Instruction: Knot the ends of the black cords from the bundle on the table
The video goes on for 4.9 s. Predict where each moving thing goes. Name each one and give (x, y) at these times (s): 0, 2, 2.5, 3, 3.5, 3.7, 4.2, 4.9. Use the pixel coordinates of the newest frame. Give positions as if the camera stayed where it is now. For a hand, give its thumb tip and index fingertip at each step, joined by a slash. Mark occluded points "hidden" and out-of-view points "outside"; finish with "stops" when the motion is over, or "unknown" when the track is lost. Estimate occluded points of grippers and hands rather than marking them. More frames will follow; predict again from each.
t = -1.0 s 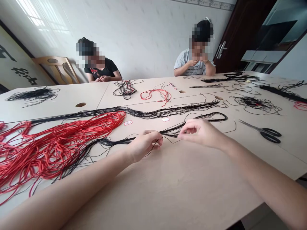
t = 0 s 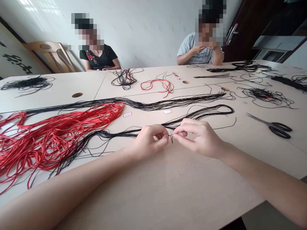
thin black cord: (172, 137) (188, 137) (172, 138) (177, 146) (172, 140) (172, 142) (172, 156) (178, 137)
left hand: (166, 138)/(168, 143) (162, 127)/(162, 134) (163, 127)/(162, 135) (166, 133)/(165, 139) stops
right hand: (179, 136)/(175, 138) (270, 137)/(271, 132) (181, 151)/(179, 150) (193, 139)/(190, 142) (172, 134)/(172, 136) (178, 140)/(178, 143) (173, 131)/(170, 130) (187, 139)/(197, 137)

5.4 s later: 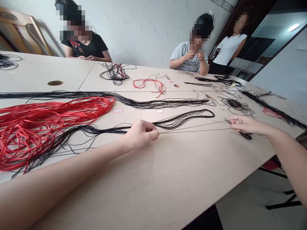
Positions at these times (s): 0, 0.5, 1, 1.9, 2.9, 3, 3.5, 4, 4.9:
thin black cord: (185, 130) (190, 137) (175, 134) (162, 134) (162, 139) (161, 140) (160, 144) (160, 142) (162, 138)
left hand: (156, 135)/(156, 141) (157, 136)/(155, 142) (158, 130)/(156, 138) (158, 135)/(157, 140) (163, 138)/(159, 144) (163, 139)/(159, 145) (159, 145)/(158, 149) (157, 145)/(157, 149) (160, 146)/(158, 149)
right hand: (229, 122)/(235, 126) (254, 113)/(252, 120) (187, 124)/(185, 123) (166, 132)/(166, 135) (161, 136)/(162, 139) (160, 137)/(162, 140) (160, 141)/(162, 144) (165, 133)/(167, 138) (166, 130)/(167, 135)

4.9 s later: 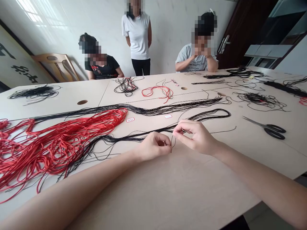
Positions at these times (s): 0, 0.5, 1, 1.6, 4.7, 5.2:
thin black cord: (172, 142) (170, 139) (171, 138) (170, 135) (179, 135) (181, 134)
left hand: (171, 150)/(169, 154) (168, 138)/(168, 143) (169, 139)/(167, 144) (168, 138)/(167, 142) stops
right hand: (176, 134)/(177, 139) (173, 142)/(172, 147) (173, 139)/(173, 142) (175, 135)/(172, 135) (212, 122)/(208, 120) (215, 129)/(216, 131)

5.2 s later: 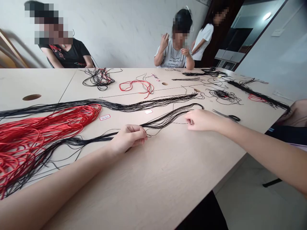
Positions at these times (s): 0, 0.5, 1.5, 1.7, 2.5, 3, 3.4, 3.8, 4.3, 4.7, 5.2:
thin black cord: (161, 131) (173, 129) (151, 134) (150, 135) (151, 134) (160, 138) (157, 150) (152, 149) (148, 139) (152, 145) (150, 153)
left hand: (148, 135)/(145, 141) (148, 134)/(145, 140) (145, 133)/(144, 139) (146, 134)/(145, 140) (151, 137)/(149, 144) (149, 137)/(148, 143) (148, 133)/(145, 140) (147, 132)/(146, 137) (144, 130)/(145, 134) (146, 131)/(147, 135) (151, 143)/(149, 146)
right hand: (191, 124)/(192, 125) (195, 127)/(195, 127) (156, 144)/(156, 144) (155, 141)/(155, 143) (151, 139)/(150, 142) (177, 137)/(182, 148) unknown

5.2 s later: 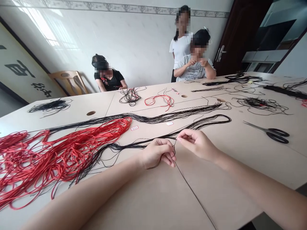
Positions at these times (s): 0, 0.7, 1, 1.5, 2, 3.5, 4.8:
thin black cord: (175, 160) (176, 168) (175, 168) (176, 169) (185, 175) (174, 160) (178, 161)
left hand: (175, 151)/(173, 153) (177, 164)/(174, 163) (174, 169)/(174, 169) (177, 163)/(175, 166) (172, 147)/(169, 151) (172, 149)/(172, 152) (176, 155)/(177, 160)
right hand: (179, 140)/(178, 142) (177, 140)/(175, 145) (176, 139)/(174, 143) (179, 135)/(178, 135) (173, 156)/(180, 163) (178, 151)/(176, 142) (181, 148)/(179, 151)

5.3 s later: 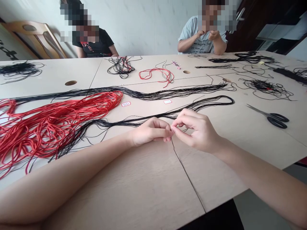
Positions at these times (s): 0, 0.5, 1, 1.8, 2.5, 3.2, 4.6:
thin black cord: (173, 142) (171, 143) (180, 153) (169, 136) (171, 139) (170, 124) (173, 124)
left hand: (173, 135)/(171, 142) (173, 134)/(167, 140) (167, 123)/(165, 130) (171, 132)/(165, 137) (173, 135)/(167, 141) (169, 124)/(163, 131) (169, 123)/(170, 131)
right hand: (176, 128)/(175, 131) (176, 122)/(175, 126) (168, 134)/(173, 140) (186, 104)/(178, 108) (185, 103)/(181, 108) (171, 121)/(180, 132) (179, 113)/(177, 116)

